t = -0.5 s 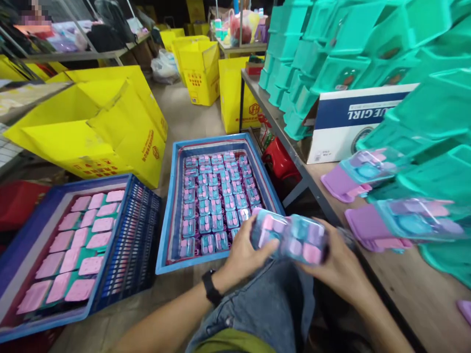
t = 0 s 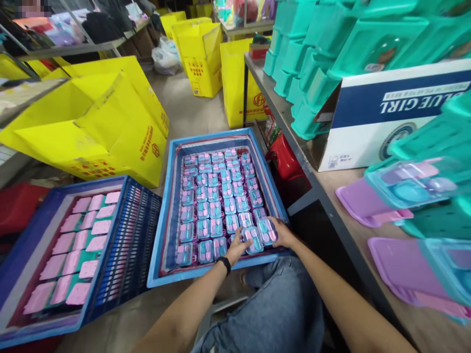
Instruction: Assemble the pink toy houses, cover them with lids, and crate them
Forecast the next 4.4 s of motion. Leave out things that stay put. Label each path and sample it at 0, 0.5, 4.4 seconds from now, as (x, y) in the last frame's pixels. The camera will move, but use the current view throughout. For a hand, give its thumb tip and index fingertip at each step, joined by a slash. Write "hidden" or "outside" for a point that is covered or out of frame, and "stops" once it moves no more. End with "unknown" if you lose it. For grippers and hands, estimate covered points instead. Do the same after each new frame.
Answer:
left hand: (254, 238)/(244, 227) (250, 238)/(246, 231) (250, 235)/(248, 237)
right hand: (263, 233)/(265, 221) (267, 234)/(268, 229) (333, 306)/(328, 290)

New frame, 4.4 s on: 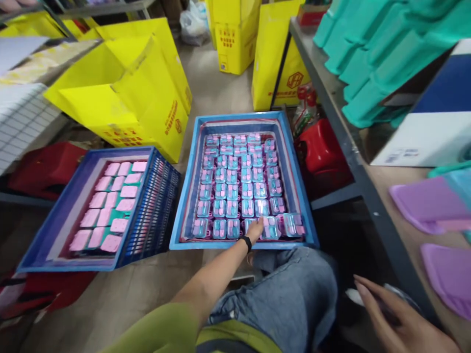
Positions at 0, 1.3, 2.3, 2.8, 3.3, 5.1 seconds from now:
pink toy house with clear lid: (434, 201) (413, 182) (414, 232) (390, 221) (224, 217) (230, 222)
pink toy house with clear lid: (450, 277) outside outside (313, 242) (244, 218) (251, 224)
left hand: (267, 221)/(264, 222) outside outside (442, 236)/(422, 209) (217, 212)/(217, 206) (234, 220)/(234, 232)
right hand: (364, 300)/(356, 285) outside outside unknown

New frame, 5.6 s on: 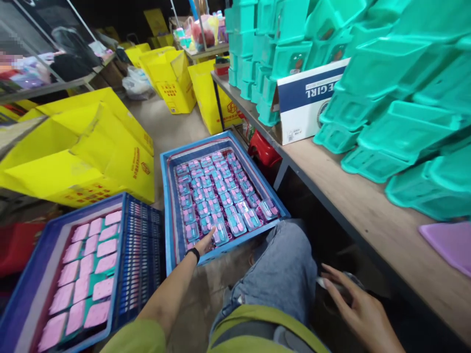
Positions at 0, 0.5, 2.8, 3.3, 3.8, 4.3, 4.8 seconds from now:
pink toy house with clear lid: (450, 245) (450, 245) (189, 229) (198, 244) (196, 248) (193, 253) (179, 244)
pink toy house with clear lid: outside outside hidden hidden (273, 226) (200, 225) (198, 237)
right hand: (326, 282)/(321, 267) outside unknown

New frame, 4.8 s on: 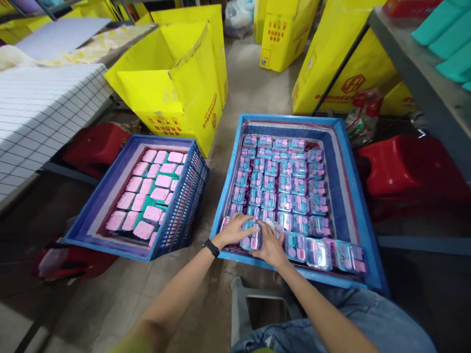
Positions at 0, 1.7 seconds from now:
right hand: (253, 251)/(255, 222) (340, 320)/(333, 298)

